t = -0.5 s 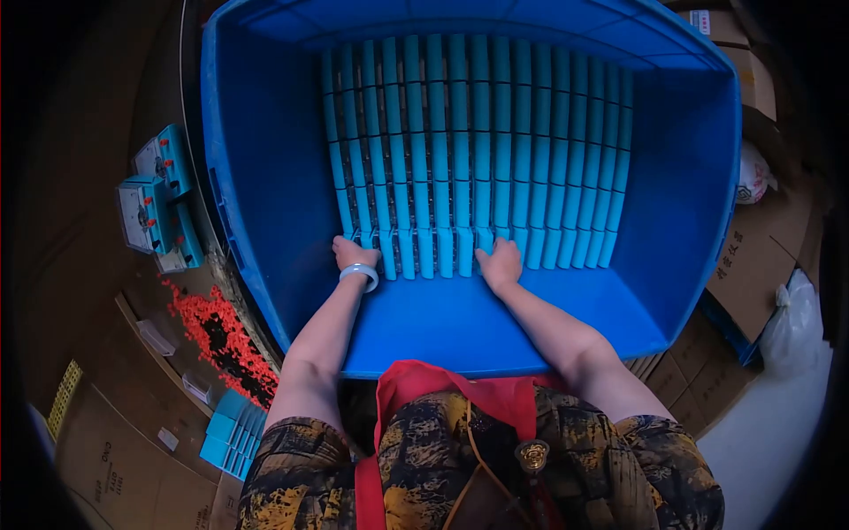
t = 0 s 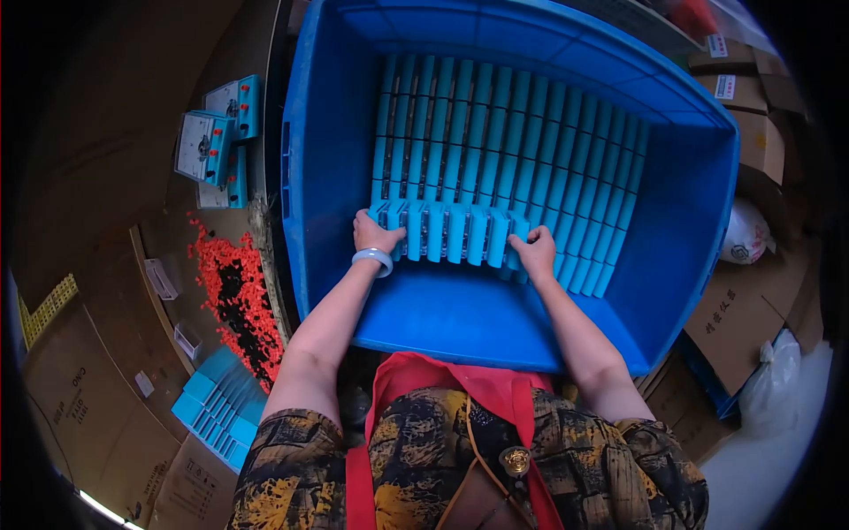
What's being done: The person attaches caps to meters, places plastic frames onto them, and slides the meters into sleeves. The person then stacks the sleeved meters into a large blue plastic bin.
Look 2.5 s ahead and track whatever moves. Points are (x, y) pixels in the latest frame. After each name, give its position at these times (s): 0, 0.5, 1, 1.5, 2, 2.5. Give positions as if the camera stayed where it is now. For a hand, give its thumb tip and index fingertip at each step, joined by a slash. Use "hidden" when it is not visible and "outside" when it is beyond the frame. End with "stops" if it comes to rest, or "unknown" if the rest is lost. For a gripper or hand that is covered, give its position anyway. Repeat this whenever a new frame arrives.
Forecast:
row of teal meters: (448, 233) (455, 217) (220, 417) (235, 410) (232, 407) (231, 401)
left hand: (401, 231)/(365, 209) (389, 251)/(333, 216) (241, 436)/(222, 447) (269, 433)/(263, 440) (244, 420)/(248, 423) (271, 416)/(245, 418)
right hand: (510, 237)/(529, 241) (569, 239)/(576, 220) (211, 387)/(177, 353) (218, 375)/(194, 373) (226, 384)/(202, 390) (222, 380)/(197, 387)

